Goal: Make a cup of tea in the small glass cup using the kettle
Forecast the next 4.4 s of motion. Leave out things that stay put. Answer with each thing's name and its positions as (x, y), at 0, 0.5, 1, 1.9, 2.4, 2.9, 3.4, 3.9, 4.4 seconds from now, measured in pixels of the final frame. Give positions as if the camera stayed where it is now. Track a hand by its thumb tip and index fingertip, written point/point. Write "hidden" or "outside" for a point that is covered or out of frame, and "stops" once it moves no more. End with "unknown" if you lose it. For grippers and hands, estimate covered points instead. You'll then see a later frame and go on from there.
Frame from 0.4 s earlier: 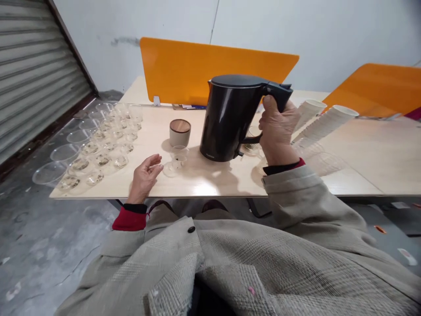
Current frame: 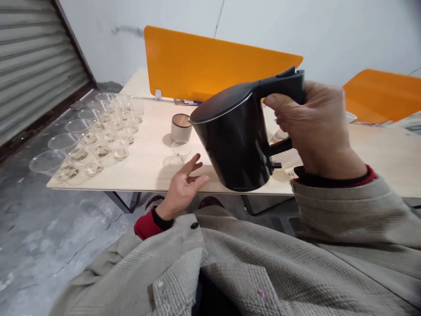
black electric kettle: (234, 139) (233, 149) (230, 150) (237, 136) (230, 108) stops
left hand: (208, 175)/(201, 153) (222, 185)/(210, 156) (223, 185)/(214, 155) (220, 192)/(219, 168) (163, 166)/(162, 160) (167, 167)/(167, 162) (166, 162)/(165, 158) (169, 137)/(165, 131) (181, 139)/(173, 119)
right hand: (267, 96)/(276, 109) (232, 108)/(253, 116) (225, 111)/(245, 112) (275, 102)/(286, 115) (260, 91)/(259, 94) (257, 88)/(257, 101) (265, 91)/(263, 103) (260, 90)/(263, 103) (260, 91)/(262, 104)

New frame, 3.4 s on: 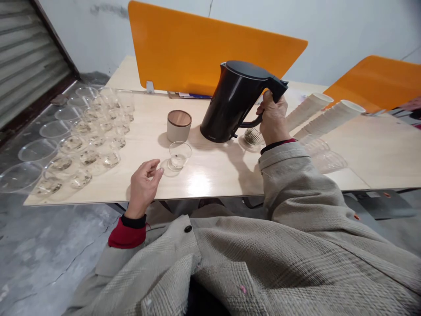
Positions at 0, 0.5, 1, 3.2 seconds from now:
left hand: (163, 168)/(161, 163) (164, 140)/(160, 131) (178, 140)/(167, 117) (175, 166)/(170, 152)
right hand: (271, 83)/(267, 97) (267, 82)/(268, 97) (266, 83)/(267, 98) (188, 152)/(180, 157)

